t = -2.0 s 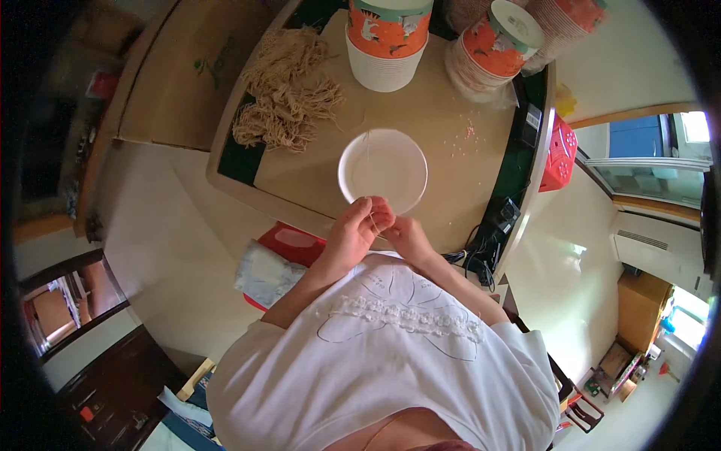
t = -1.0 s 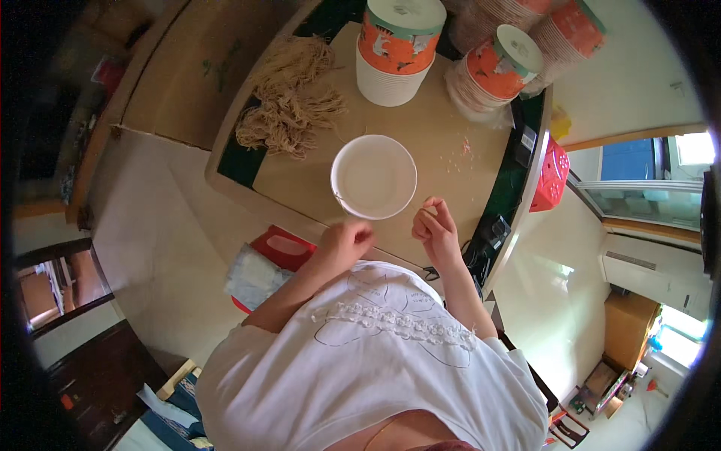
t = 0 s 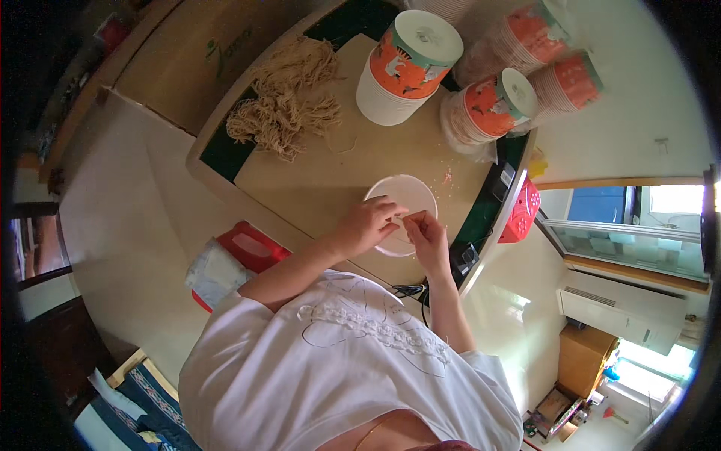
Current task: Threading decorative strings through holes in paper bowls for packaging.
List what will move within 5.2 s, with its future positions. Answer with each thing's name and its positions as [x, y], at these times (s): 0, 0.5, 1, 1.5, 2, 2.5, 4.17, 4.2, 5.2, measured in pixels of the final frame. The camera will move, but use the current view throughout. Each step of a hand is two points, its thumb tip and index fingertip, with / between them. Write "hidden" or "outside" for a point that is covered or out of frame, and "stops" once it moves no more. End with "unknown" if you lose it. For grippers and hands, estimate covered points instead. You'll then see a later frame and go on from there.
orange paper bowl with string handle: [401, 214] [407, 209] [399, 194] [399, 186] [395, 188] [392, 192] [368, 201] stops
tan twine string: [398, 218] [401, 245] [365, 197] [381, 187] [378, 187] [375, 190] [397, 195] [397, 195] [391, 197]
left hand: [397, 226]/[399, 219] [396, 235]/[396, 231] [397, 215]/[392, 214] [392, 215]/[405, 197] [391, 218]/[406, 201] [389, 219]/[405, 201] [392, 199]/[390, 199] [392, 200]/[390, 199] [388, 211]/[387, 208]
right hand: [407, 221]/[406, 222] [418, 246]/[418, 245] [380, 252]/[381, 249] [412, 204]/[416, 203] [409, 208]/[413, 206] [407, 211]/[410, 208] [409, 200]/[405, 197] [408, 200]/[404, 198] [397, 199]/[399, 199]

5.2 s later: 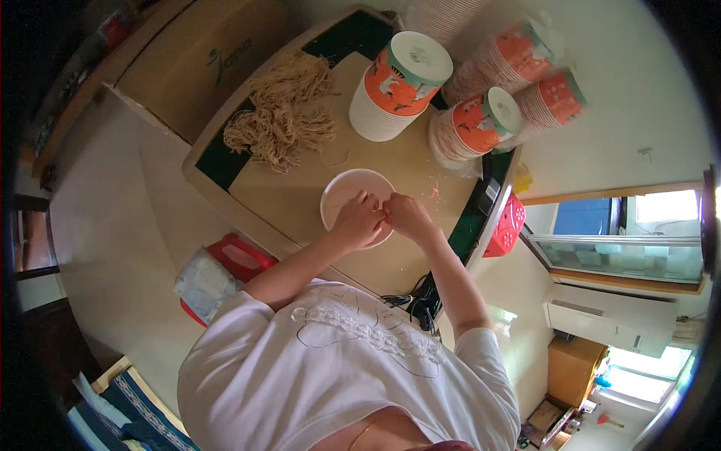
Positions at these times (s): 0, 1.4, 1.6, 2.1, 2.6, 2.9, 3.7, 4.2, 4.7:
orange paper bowl with string handle: [358, 209] [360, 191] [361, 193] [351, 198] stops
left hand: [378, 223]/[378, 220] [386, 216]/[380, 212] [384, 219]/[378, 213] [380, 204]/[380, 209] [377, 202]/[379, 206] [377, 208]/[379, 210] [377, 206]/[379, 205] [377, 210]/[379, 207] [372, 194]/[370, 193]

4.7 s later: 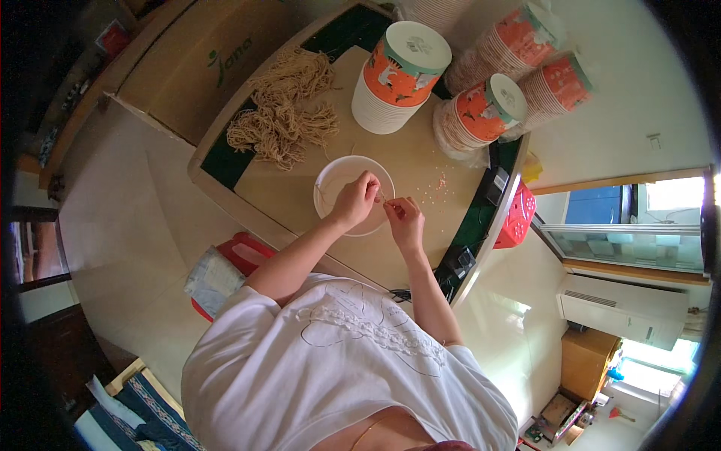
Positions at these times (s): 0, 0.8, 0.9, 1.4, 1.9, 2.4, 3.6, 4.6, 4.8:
orange paper bowl with string handle: [354, 195] [362, 191] [359, 191] [358, 190] [358, 190] [355, 190] [345, 203] [349, 244] [350, 249]
tan twine string: [382, 198] [386, 197] [389, 198] [381, 193] [384, 197] [384, 199] [376, 205] [362, 200] [360, 199]
left hand: [377, 187]/[376, 186] [381, 192]/[377, 188] [387, 198]/[382, 193] [374, 181]/[371, 180] [377, 196]/[376, 190] [380, 192]/[379, 194] [375, 208]/[371, 211] [346, 179]/[347, 181] [349, 185]/[349, 189]
right hand: [387, 207]/[390, 205] [392, 208]/[394, 208] [392, 207]/[394, 208] [390, 207]/[392, 208] [391, 206]/[394, 208] [388, 205]/[391, 205] [379, 210]/[381, 205] [374, 216]/[376, 207] [373, 219]/[375, 213]

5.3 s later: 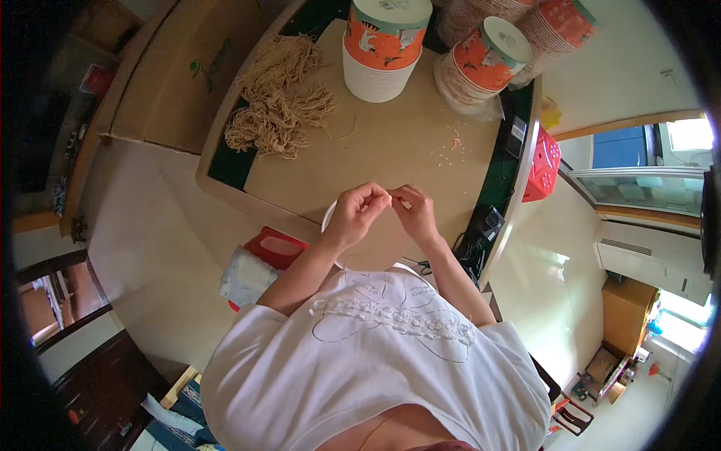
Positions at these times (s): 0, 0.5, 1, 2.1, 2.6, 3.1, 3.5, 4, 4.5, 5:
orange paper bowl with string handle: [367, 235] [504, 80] [545, 2] [542, 24] [504, 43] [496, 50] stops
tan twine string: [388, 195] [517, 138] hidden hidden hidden hidden hidden hidden hidden hidden
orange printed paper bowl: [388, 28] [388, 28] [388, 28] [388, 28] [388, 28] [388, 28] [388, 28] [389, 12] outside [405, 156]
orange printed paper bowl: hidden hidden hidden hidden hidden hidden hidden [394, 76] [368, 39] [397, 160]
orange printed paper bowl: hidden hidden hidden hidden hidden hidden hidden [389, 74] [344, 23] [405, 153]
left hand: [387, 198]/[388, 204] [493, 152]/[492, 144] [513, 18]/[510, 16] [479, 10]/[477, 10] [448, 48]/[445, 44] [376, 123]/[377, 122] [341, 73]/[346, 75] [352, 48]/[352, 53] [362, 37]/[369, 27] [409, 208]/[412, 203]
right hand: [391, 198]/[389, 193] [543, 111]/[551, 108] [566, 45]/[584, 32] [530, 55]/[526, 38] [528, 37]/[531, 20] [505, 63]/[504, 46] [475, 44]/[470, 31] [430, 42]/[429, 35] [510, 61]/[512, 52] [435, 174]/[451, 158]

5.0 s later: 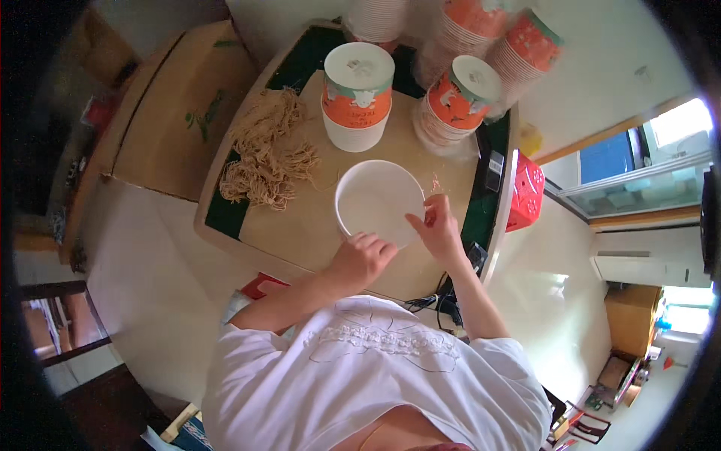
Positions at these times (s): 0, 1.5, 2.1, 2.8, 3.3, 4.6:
orange printed paper bowl: [380, 207] [355, 276] [332, 259] [333, 242] stops
orange printed paper bowl: [380, 206] [391, 239] [392, 180] [372, 174] stops
orange printed paper bowl: [380, 204] [447, 231] [392, 175] [389, 170] [442, 188] [408, 252]
tan twine string: hidden hidden hidden hidden [306, 164] [438, 295]
left hand: [385, 256]/[387, 251] [334, 243]/[329, 233] [308, 261]/[293, 242] [305, 219]/[297, 209] [307, 182]/[309, 178] [380, 314]/[384, 308]
right hand: [410, 221]/[424, 204] [473, 205]/[480, 197] [426, 163]/[431, 160] [427, 157]/[427, 153] [496, 176]/[498, 173] [499, 233]/[487, 224]

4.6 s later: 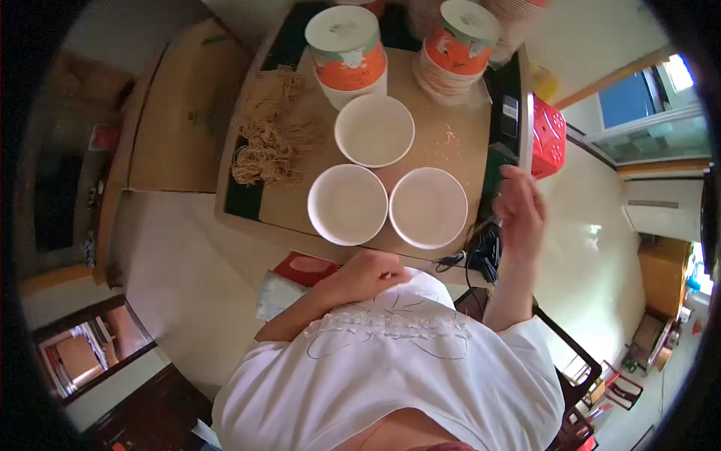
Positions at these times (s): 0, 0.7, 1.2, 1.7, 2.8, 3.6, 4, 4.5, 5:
orange printed paper bowl: [428, 207] [428, 207] [428, 207] [428, 207] [411, 200] stops
tan twine string: [460, 250] [479, 224] [461, 218] [459, 215] [448, 188] [458, 186] [456, 192] stops
left hand: [402, 275]/[405, 268] [464, 227]/[466, 222] [453, 217]/[453, 219] [451, 215]/[453, 218] [421, 229]/[427, 197] [422, 223]/[429, 195] [426, 216]/[431, 208] [429, 209]/[428, 207] [423, 212]/[425, 198]
right hand: [518, 179]/[504, 170] [484, 228]/[488, 201] [470, 218]/[470, 214] [466, 218]/[467, 215] [442, 199]/[441, 200] [435, 207]/[435, 205] [432, 213]/[427, 216] [432, 215]/[434, 212] [438, 210]/[440, 206]

